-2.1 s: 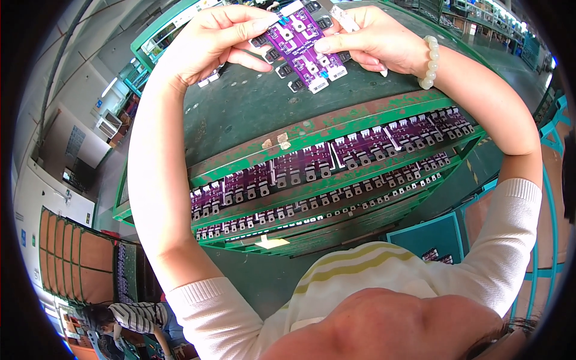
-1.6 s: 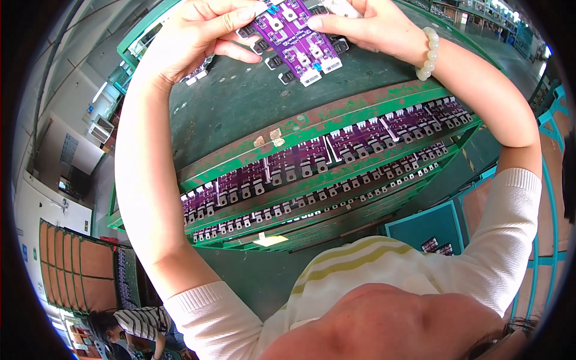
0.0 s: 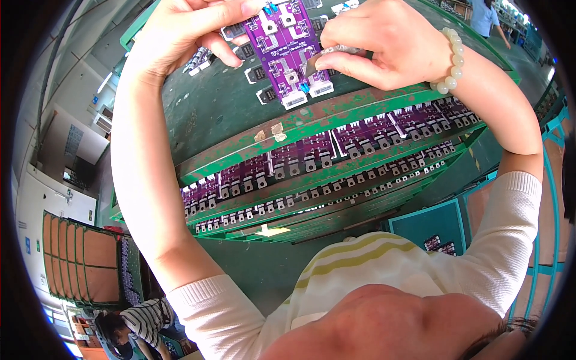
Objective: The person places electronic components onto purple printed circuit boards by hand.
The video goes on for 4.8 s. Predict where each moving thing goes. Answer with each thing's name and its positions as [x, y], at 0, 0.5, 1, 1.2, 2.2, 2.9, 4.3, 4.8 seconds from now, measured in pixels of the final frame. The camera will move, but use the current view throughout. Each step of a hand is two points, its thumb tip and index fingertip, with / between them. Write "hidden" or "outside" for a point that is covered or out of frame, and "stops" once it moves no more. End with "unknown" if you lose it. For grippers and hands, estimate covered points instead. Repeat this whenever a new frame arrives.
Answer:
purple circuit board: [287, 50] [286, 50] [280, 54] [283, 54] [283, 48] [247, 37] [160, 71] [165, 69]
small white-handled knife: [331, 53] [318, 53] [339, 20] outside outside [263, 22] hidden hidden
left hand: [251, 6]/[256, 12] [251, 4]/[256, 12] [242, 12]/[255, 14] [215, 20]/[230, 18] [222, 15]/[234, 9] [228, 61]/[226, 33] [117, 142]/[130, 133] [148, 177]/[157, 172]
right hand: [329, 64]/[355, 50] [318, 66]/[345, 51] [324, 43]/[347, 26] [307, 14]/outside [305, 5]/[300, 5] [275, 38]/[271, 28] [170, 66]/[177, 45] [178, 73]/[184, 58]

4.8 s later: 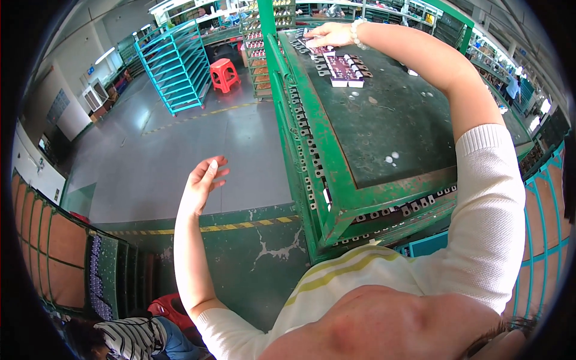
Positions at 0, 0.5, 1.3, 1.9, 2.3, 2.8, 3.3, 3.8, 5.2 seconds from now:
purple circuit board: [308, 36] [302, 35] [298, 34] stops
purple circuit board: [344, 70] [344, 70] [344, 70] [344, 70] [344, 70] [336, 69] [321, 69] stops
purple circuit board: [321, 50] [321, 50] [321, 50] [311, 48] [305, 47] stops
left hand: [215, 161]/[223, 158] [218, 169]/[225, 168] [218, 181]/[225, 179] [212, 191]/[220, 191] [214, 192]/[222, 192] [209, 206]/[218, 206] [221, 202]/[229, 202] [217, 212]/[226, 211] [227, 219]/[235, 218]
right hand: [306, 49]/[303, 38] [302, 37]/[306, 36] [297, 35]/[291, 29] [322, 55]/[309, 46] [308, 54]/[299, 49] [348, 101]/[329, 69] [321, 90]/[311, 62] [417, 78]/[389, 45] [351, 35]/[339, 13]

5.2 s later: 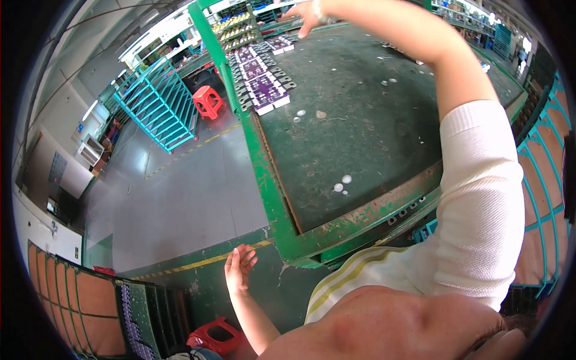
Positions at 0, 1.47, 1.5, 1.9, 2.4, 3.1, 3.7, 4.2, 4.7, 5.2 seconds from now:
purple circuit board: hidden hidden hidden hidden hidden hidden hidden [461, 56] [436, 42] [422, 49]
left hand: [234, 251]/[243, 247] [236, 271]/[244, 267] [237, 270]/[245, 267] [244, 265]/[252, 262] [251, 268]/[259, 264] [256, 264]/[264, 260] [256, 269]/[263, 264] [193, 300]/[192, 294] [455, 66]/[434, 37] [411, 37]/[403, 26]
right hand: [303, 38]/[285, 19] [295, 65]/[292, 56] [294, 65]/[292, 56] [292, 66]/[290, 57] [291, 34]/[290, 35] [298, 53]/[293, 49] [320, 46]/[314, 35] [476, 75]/[458, 57] [446, 56]/[433, 32] [434, 54]/[415, 30]

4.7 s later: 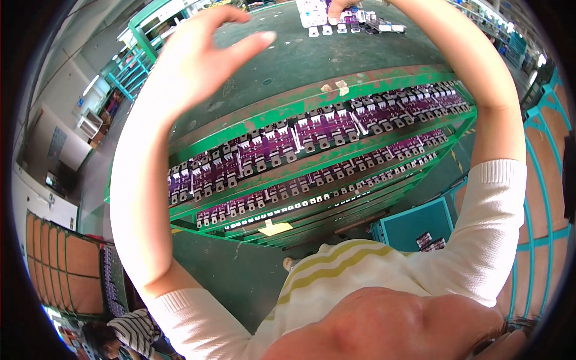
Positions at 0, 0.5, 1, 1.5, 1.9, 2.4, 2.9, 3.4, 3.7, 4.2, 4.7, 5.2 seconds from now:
purple circuit board: [324, 13] [277, 29] [271, 35] stops
left hand: [260, 40]/[243, 18] [255, 22]/[254, 12] [250, 18]/[255, 15] [253, 21]/[258, 17] [250, 19]/[256, 8] [256, 17]/[260, 4] [255, 18]/[260, 5] [257, 16]/[265, 12] [254, 18]/[261, 6] stops
right hand: [337, 26]/[324, 3] [278, 31]/[269, 11] outside [282, 13]/[289, 10] [284, 10]/[294, 10] [283, 14]/[292, 14] [285, 12]/[294, 13] [286, 14]/[291, 13] stops

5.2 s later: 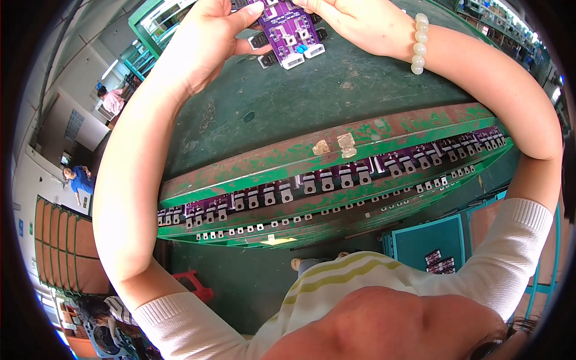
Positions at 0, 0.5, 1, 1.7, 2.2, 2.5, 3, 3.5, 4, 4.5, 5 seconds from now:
purple circuit board: [288, 30] [292, 30] [289, 26] [289, 23] [285, 21] [315, 2] outside [281, 19] [280, 22] [285, 20] [279, 18]
small white-handled knife: hidden hidden hidden hidden hidden [371, 20] outside outside [333, 1] [333, 7] [329, 7]
left hand: [259, 6]/outside [260, 5]/outside [258, 9]/outside [257, 8]/outside [257, 9]/outside [284, 13]/outside [270, 2]/outside [263, 25]/[262, 2] [255, 24]/[258, 3] [267, 25]/[281, 1] [271, 28]/outside
right hand: [298, 2]/[309, 2] outside outside outside outside outside/[314, 7] outside outside/[315, 4] [326, 32]/[333, 44] [317, 38]/[336, 45] [315, 37]/[332, 48]

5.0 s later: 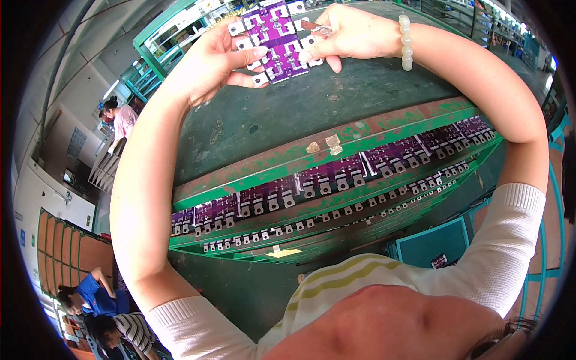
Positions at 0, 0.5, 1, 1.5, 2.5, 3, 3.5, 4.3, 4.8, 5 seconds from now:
purple circuit board: [275, 41] [274, 42] [276, 43] [277, 42] [284, 38] [263, 40] [216, 95] [188, 101] stops
small white-handled knife: [318, 29] hidden hidden hidden [331, 3] outside hidden hidden hidden hidden
left hand: [268, 51]/[266, 24] [266, 51]/[265, 23] [235, 31]/[249, 29] [232, 27]/[247, 28] [237, 24]/[253, 31] [75, 74]/[73, 57] [181, 196]/[165, 186] stops
right hand: [307, 58]/[323, 66] outside/[314, 21] [299, 7]/[308, 27] [315, 22]/[316, 30] [306, 23]/[313, 30] [275, 6]/[295, 23] [222, 107]/[225, 79] [191, 118]/[197, 91] [187, 115]/[197, 87] [185, 116]/[197, 87]

